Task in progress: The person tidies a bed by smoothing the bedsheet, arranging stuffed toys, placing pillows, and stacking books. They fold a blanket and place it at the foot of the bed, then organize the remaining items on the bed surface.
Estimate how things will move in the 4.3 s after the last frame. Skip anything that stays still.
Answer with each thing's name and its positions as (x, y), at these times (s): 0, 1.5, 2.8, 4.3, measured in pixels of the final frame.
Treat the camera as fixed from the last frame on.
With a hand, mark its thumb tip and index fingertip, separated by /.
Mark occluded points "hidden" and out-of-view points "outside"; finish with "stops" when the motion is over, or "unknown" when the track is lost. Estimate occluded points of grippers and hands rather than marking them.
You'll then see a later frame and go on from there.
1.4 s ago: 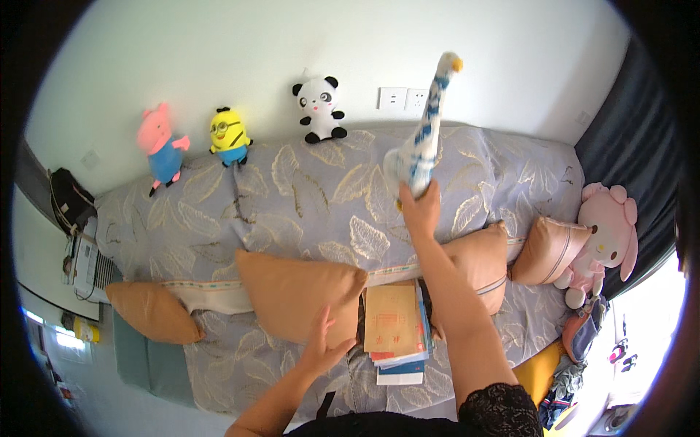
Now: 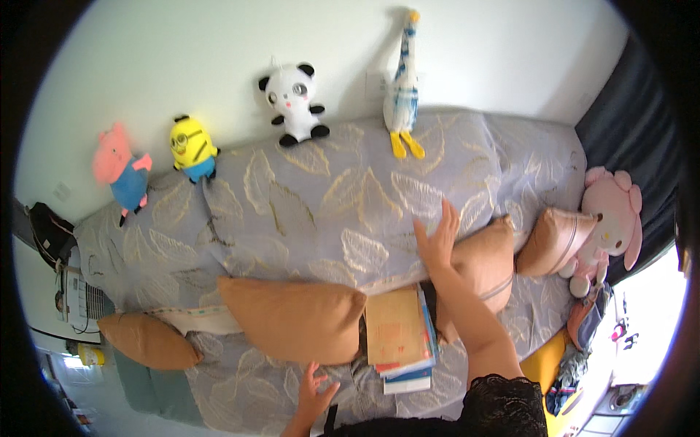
tan cushion with gray stripe: (481, 273) (486, 274) (545, 347) (532, 306)
left hand: (337, 385)/(312, 362) (363, 401)/(354, 393) (515, 360)/(514, 347) (578, 293)/(571, 281)
right hand: (419, 222)/(447, 200) (487, 326)/(488, 327) (540, 345)/(537, 336) (551, 297)/(554, 280)

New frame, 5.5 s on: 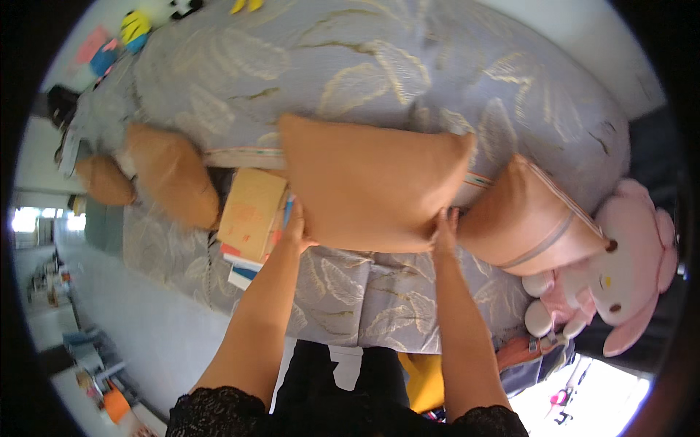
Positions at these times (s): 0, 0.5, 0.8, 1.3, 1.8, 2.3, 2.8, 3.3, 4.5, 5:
tan cushion with gray stripe: (372, 186) (391, 180) (372, 194) (380, 186) stops
plain tan cushion: (173, 175) (173, 175) (173, 175) (180, 163) (156, 208) (165, 286) (149, 170) (158, 157) stops
tan paper notebooks: (252, 213) (252, 213) (252, 213) (252, 213) (252, 213) (252, 213) (252, 213) (252, 213) (254, 204) (239, 206)
left hand: (294, 197)/(316, 206) (283, 263)/(276, 259) (224, 258)/(218, 254) (191, 176)/(192, 131) (143, 227)/(140, 218) (136, 291)/(125, 269) (133, 166)/(135, 142) (229, 268)/(220, 237) (253, 213)/(257, 214) (248, 228)/(249, 218)
right hand: (442, 210)/(454, 208) (447, 200)/(487, 186) (367, 195)/(383, 150) (287, 328)/(311, 301) (272, 313)/(289, 292) (315, 246)/(337, 250) (313, 253)/(337, 253) (307, 256)/(326, 252) (278, 249)/(307, 254) (258, 248)/(264, 241)

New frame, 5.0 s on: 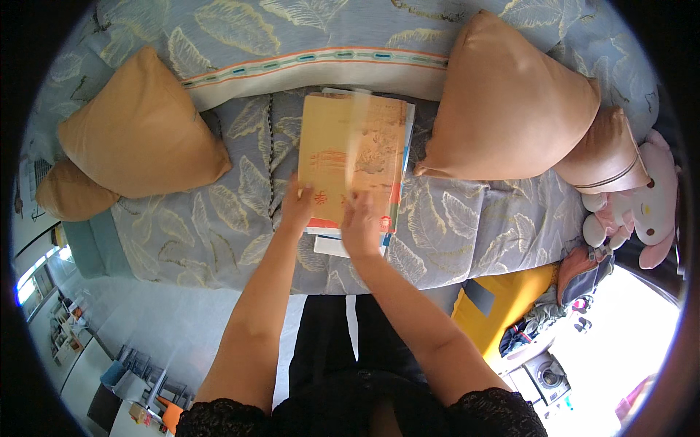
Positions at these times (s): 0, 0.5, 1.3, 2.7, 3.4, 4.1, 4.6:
tan paper notebooks: (337, 158) (336, 185) (282, 260) (257, 250) (257, 252) (226, 295) (185, 316)
light blue booklets: (407, 147) (407, 147) (407, 147) (363, 167) (369, 158) (341, 173) (239, 245)
left hand: (313, 184)/(305, 170) (313, 197)/(305, 186) (258, 274)/(281, 263) (256, 269)/(256, 260) (252, 273)/(253, 265) (209, 308)/(225, 290) (176, 340)/(186, 312)
right hand: (351, 207)/(357, 196) (388, 215)/(393, 212) (321, 310)/(330, 302) (396, 212)/(393, 212) (398, 197)/(414, 207) (357, 218)/(367, 209) (284, 274)/(292, 258)

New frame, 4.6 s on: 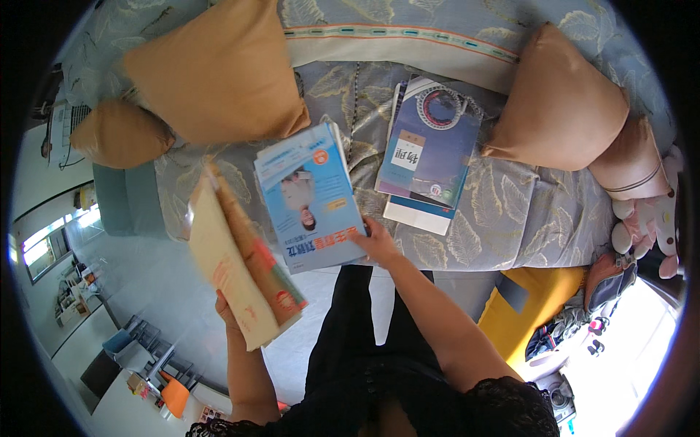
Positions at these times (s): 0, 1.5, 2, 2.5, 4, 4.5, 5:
tan paper notebooks: (241, 260) (318, 206) (307, 202) (307, 204) (314, 211) (309, 145) (309, 145)
light blue booklets: (310, 197) (358, 173) (351, 167) (344, 171) (374, 177) stops
blue physics textbook: (430, 142) (430, 142) (430, 142) (430, 142) (434, 154) (329, 207) (292, 231)
left hand: (216, 292)/(232, 264) (302, 219)/(294, 214) (296, 223)/(287, 214) (291, 220)/(289, 213) (287, 219)/(265, 216) (289, 229)/(308, 220) (255, 224)/(291, 208)
right hand: (349, 236)/(355, 223) (358, 228)/(374, 210) (353, 219)/(365, 206) (330, 222)/(348, 209) (451, 186)/(464, 177) (345, 248)/(348, 230) (328, 278)/(327, 257)

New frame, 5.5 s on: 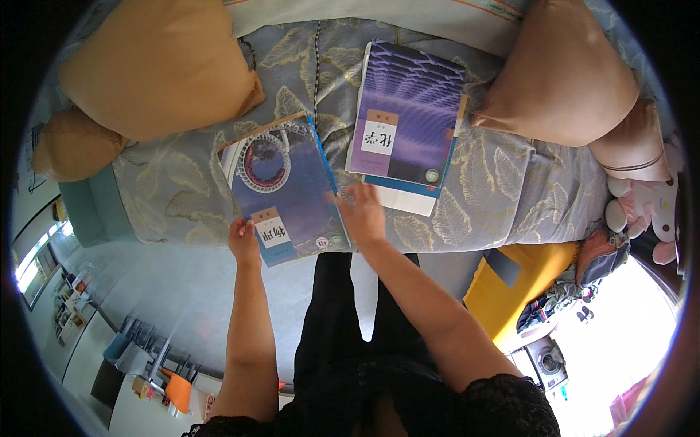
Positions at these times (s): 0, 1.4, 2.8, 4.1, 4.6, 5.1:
book stack with purple chemistry cover: (407, 118) (419, 149) (283, 193) (363, 230) (359, 226) (369, 216)
left hand: (251, 221)/(246, 217) (361, 177)/(353, 176) (265, 212)/(265, 212) (330, 240)/(314, 183) (319, 232)/(316, 205) (323, 219)/(315, 194)
right hand: (340, 202)/(350, 191) (429, 197)/(442, 195) (330, 201)/(350, 183) (409, 220)/(417, 197) (413, 213)/(423, 192) (411, 195)/(420, 174)

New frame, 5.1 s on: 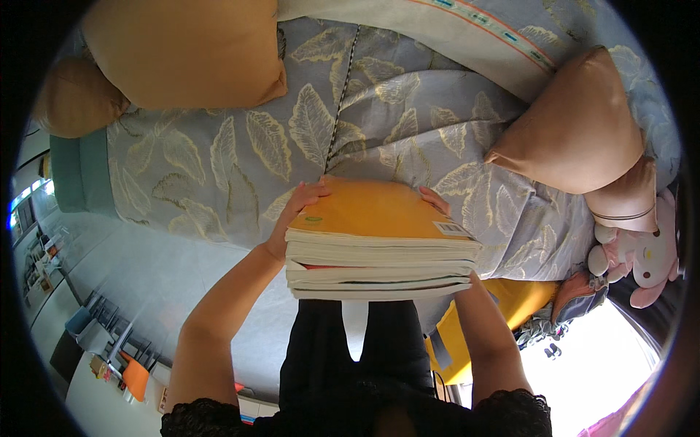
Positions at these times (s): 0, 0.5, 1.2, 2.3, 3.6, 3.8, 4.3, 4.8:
book stack with purple chemistry cover: (377, 235) (364, 256) (290, 427) (83, 343) hidden hidden hidden hidden
left hand: (320, 231)/(316, 204) (318, 293)/(305, 240) outside/(228, 401) (85, 356)/(85, 343) unknown
right hand: (409, 218)/(421, 199) (407, 310)/(418, 259) outside/(348, 408) (85, 350)/(82, 327) unknown

